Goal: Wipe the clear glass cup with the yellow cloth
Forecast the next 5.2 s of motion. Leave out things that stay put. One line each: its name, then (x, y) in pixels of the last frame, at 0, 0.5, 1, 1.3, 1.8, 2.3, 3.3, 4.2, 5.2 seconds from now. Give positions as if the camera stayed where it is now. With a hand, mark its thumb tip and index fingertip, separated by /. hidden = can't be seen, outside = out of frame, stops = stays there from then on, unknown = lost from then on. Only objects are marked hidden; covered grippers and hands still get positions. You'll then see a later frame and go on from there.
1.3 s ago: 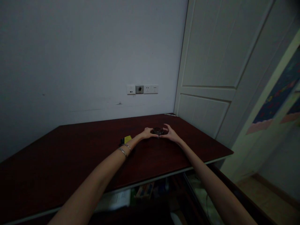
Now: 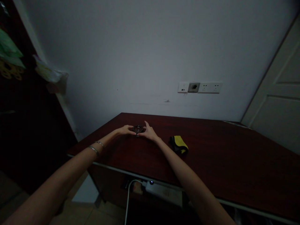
yellow cloth with dark backing: (179, 145) (179, 145) (179, 145) (179, 145) (179, 145) (179, 145) (181, 138) (159, 147) (160, 149)
left hand: (136, 134)/(138, 130) (137, 136)/(139, 131) (137, 137)/(139, 132) (137, 137)/(139, 133) (136, 137)/(138, 130) (166, 129)/(168, 127) (177, 126)/(177, 129) (144, 143)/(142, 144) (140, 150)/(142, 153)
right hand: (139, 135)/(145, 121) (140, 137)/(146, 122) (140, 138)/(146, 123) (140, 138)/(146, 123) (142, 139)/(147, 124) (183, 132)/(180, 123) (182, 144)/(181, 132) (173, 149)/(172, 146) (178, 152)/(176, 153)

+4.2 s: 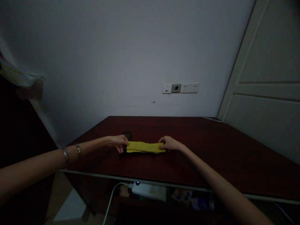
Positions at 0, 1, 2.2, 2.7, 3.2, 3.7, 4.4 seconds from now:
yellow cloth with dark backing: (145, 148) (145, 149) (131, 141) (128, 139) stops
left hand: (130, 145)/(129, 146) (126, 153)/(129, 155) (112, 146)/(112, 144) (112, 140)/(112, 140) (117, 137)/(116, 132) (118, 134)/(112, 128) (117, 131)/(118, 131)
right hand: (159, 148)/(158, 145) (163, 150)/(161, 152) (144, 138)/(141, 134) (141, 135)/(138, 134) (137, 132)/(136, 130) (134, 132)/(134, 129) (133, 128)/(132, 129)

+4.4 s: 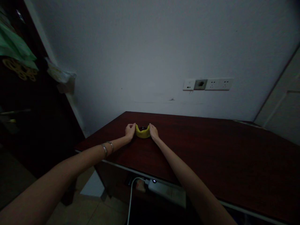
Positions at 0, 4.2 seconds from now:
clear glass cup: (143, 129) (182, 133)
yellow cloth with dark backing: (143, 134) (180, 139)
left hand: (134, 125)/(135, 126) (172, 125)/(174, 127)
right hand: (150, 125)/(148, 125) (187, 141)/(184, 135)

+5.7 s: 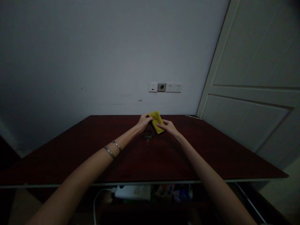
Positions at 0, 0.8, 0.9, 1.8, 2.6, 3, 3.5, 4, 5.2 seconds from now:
yellow cloth with dark backing: (157, 122) (162, 125) (161, 125) (161, 126) (153, 129) (153, 131) (154, 128) (152, 129) (159, 126)
left hand: (153, 119)/(155, 116) (150, 138)/(144, 127) (150, 138)/(144, 128) (151, 140)/(147, 132) (155, 137)/(149, 127) (155, 140)/(149, 130) (156, 141)/(150, 130) (155, 138)/(148, 128) (156, 138)/(149, 128)
right hand: (157, 125)/(156, 121) (161, 124)/(161, 122) (161, 124)/(160, 123) (162, 123)/(162, 122) (157, 131)/(150, 129) (158, 135)/(152, 135) (155, 136)/(150, 137) (154, 135)/(150, 136) (159, 125)/(153, 124)

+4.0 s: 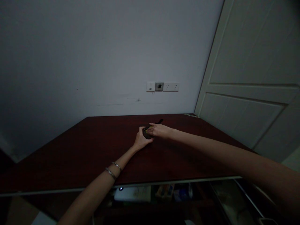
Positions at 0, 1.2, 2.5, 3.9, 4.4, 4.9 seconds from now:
clear glass cup: (147, 133) (149, 132) (145, 128) (144, 133) (141, 132) (141, 133)
yellow cloth with dark backing: (151, 129) (157, 126) (158, 128) (147, 125) (144, 127) (148, 134)
left hand: (153, 138)/(146, 128) (155, 138)/(147, 128) (137, 122)/(146, 125) (143, 126)/(150, 130) (138, 125)/(143, 127) (137, 126)/(141, 126)
right hand: (153, 135)/(149, 136) (158, 124)/(152, 124) (160, 126)/(160, 122) (150, 134)/(144, 135) (148, 133)/(144, 133) (143, 131)/(144, 131)

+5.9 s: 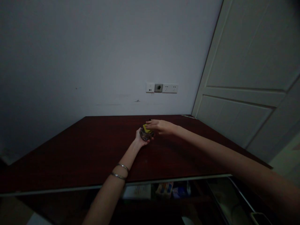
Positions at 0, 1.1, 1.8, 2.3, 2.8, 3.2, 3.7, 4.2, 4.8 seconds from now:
clear glass cup: (146, 134) (143, 130) (145, 131) (143, 131) (143, 129) (146, 131) (144, 130) (141, 128) (147, 129)
yellow cloth with dark backing: (148, 128) (146, 129) (150, 126) (146, 131) (148, 126) (154, 126) (148, 129) (151, 126) (154, 124)
left hand: (144, 127)/(152, 130) (139, 124)/(144, 124) (142, 125)/(147, 126) (140, 125)/(145, 124) (138, 122)/(149, 122) (143, 124)/(149, 126) (142, 125)/(146, 123) (136, 122)/(144, 123) (142, 122)/(149, 124)
right hand: (156, 132)/(145, 130) (150, 133)/(146, 132) (150, 133)/(145, 133) (147, 139)/(143, 135) (148, 135)/(142, 131) (152, 136)/(147, 134) (147, 137)/(143, 132) (144, 136)/(138, 130) (152, 133)/(146, 132)

